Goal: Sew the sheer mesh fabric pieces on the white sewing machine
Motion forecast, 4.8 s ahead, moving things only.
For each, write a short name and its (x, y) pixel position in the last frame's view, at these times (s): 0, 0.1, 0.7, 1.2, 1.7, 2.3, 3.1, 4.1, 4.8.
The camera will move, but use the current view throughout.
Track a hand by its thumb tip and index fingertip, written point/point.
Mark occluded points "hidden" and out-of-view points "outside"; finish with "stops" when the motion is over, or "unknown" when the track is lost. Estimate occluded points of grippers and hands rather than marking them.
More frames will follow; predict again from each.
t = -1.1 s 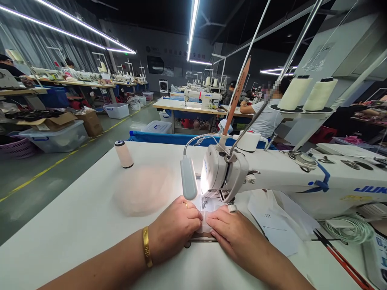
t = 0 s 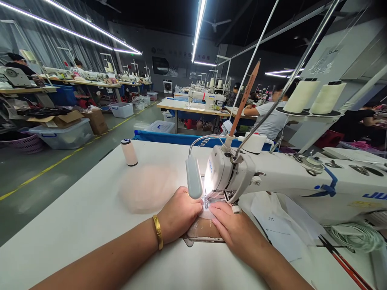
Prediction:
sheer pale pink mesh fabric piece: (206, 213) (205, 213) (204, 222) (208, 227) (208, 225) (208, 220) (206, 206) (191, 233) (202, 236)
left hand: (198, 207)/(197, 219) (198, 207)/(196, 218) (202, 231)/(193, 231) (201, 225)/(200, 236) (201, 213)/(201, 222) (200, 230)/(206, 242) (200, 208)/(202, 217) (181, 220)/(184, 213) (195, 216)/(200, 220)
right hand: (219, 217)/(209, 216) (218, 218)/(209, 216) (216, 227)/(205, 231) (225, 230)/(218, 239) (227, 224)/(216, 228) (223, 235)/(214, 243) (224, 218)/(210, 212) (207, 241)/(191, 239) (211, 223)/(210, 233)

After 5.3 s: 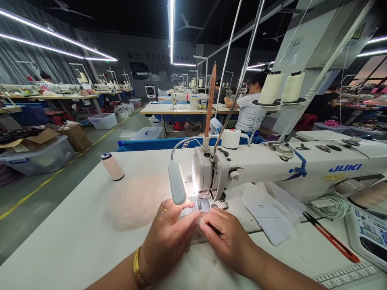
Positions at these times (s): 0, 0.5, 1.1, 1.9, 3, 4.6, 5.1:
sheer pale pink mesh fabric piece: (198, 243) (198, 243) (198, 243) (205, 254) (203, 245) hidden hidden
left hand: (190, 218)/(201, 213) (188, 217)/(200, 214) (188, 216)/(198, 218) (197, 231)/(203, 239) (199, 220)/(197, 234) unknown
right hand: (205, 222)/(210, 237) (205, 222)/(211, 237) (204, 222)/(215, 236) (212, 232)/(211, 240) (214, 224)/(208, 232) unknown

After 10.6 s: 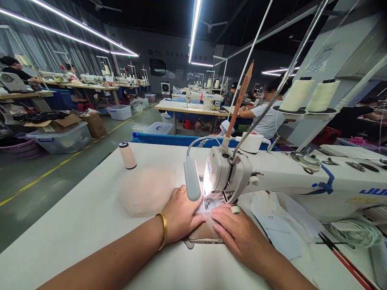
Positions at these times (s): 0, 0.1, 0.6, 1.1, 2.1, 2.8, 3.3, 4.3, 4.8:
sheer pale pink mesh fabric piece: (207, 213) (207, 212) (207, 217) (208, 221) (206, 219) (207, 214) (206, 209) (198, 217) (137, 288)
left hand: (203, 213)/(199, 207) (201, 216)/(195, 215) (202, 225)/(198, 234) (206, 227)/(208, 236) (201, 224)/(206, 230) (203, 223)/(207, 230) (195, 219)/(203, 224) (187, 223)/(187, 231) (140, 271)/(136, 261)
right hand: (220, 223)/(209, 219) (221, 224)/(208, 220) (223, 229)/(213, 235) (223, 226)/(211, 229) (224, 225)/(206, 222) (225, 224)/(209, 223) (225, 221)/(208, 212) (218, 234)/(205, 219) (132, 273)/(158, 261)

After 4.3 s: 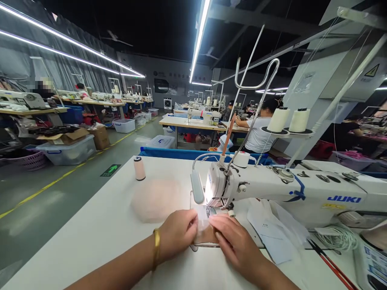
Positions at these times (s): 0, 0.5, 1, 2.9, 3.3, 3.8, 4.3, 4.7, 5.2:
sheer pale pink mesh fabric piece: (203, 221) (161, 267) (148, 202) (160, 197) stops
sheer pale pink mesh fabric piece: hidden hidden hidden (229, 254) (210, 263) (208, 248) (208, 251) (216, 257) (209, 250)
left hand: (193, 225)/(194, 232) (166, 247)/(159, 248) (137, 178)/(133, 187) (204, 258)/(218, 259) (204, 262)/(207, 277) (197, 252)/(195, 248) (186, 233)/(186, 222) (210, 229)/(206, 231) (208, 230)/(202, 232)
right hand: (220, 234)/(209, 221) (158, 255)/(174, 250) (163, 175)/(167, 181) outside (212, 270)/(214, 258) (216, 250)/(223, 254) (218, 243)/(223, 252) (232, 254)/(239, 259) (212, 232)/(217, 236)

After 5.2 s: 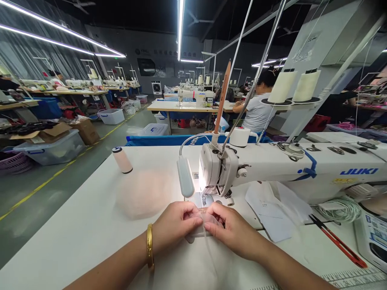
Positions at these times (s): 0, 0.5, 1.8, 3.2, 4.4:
sheer pale pink mesh fabric piece: (204, 246) (208, 244) (208, 247) (210, 246) (209, 238)
left hand: (202, 224)/(196, 226) (205, 220)/(201, 230) (209, 223)/(200, 223) (202, 215)/(206, 227) (205, 233)/(205, 223)
right hand: (207, 225)/(213, 229) (208, 215)/(210, 222) (210, 219)/(212, 226) (213, 211)/(212, 215) (216, 215)/(209, 213)

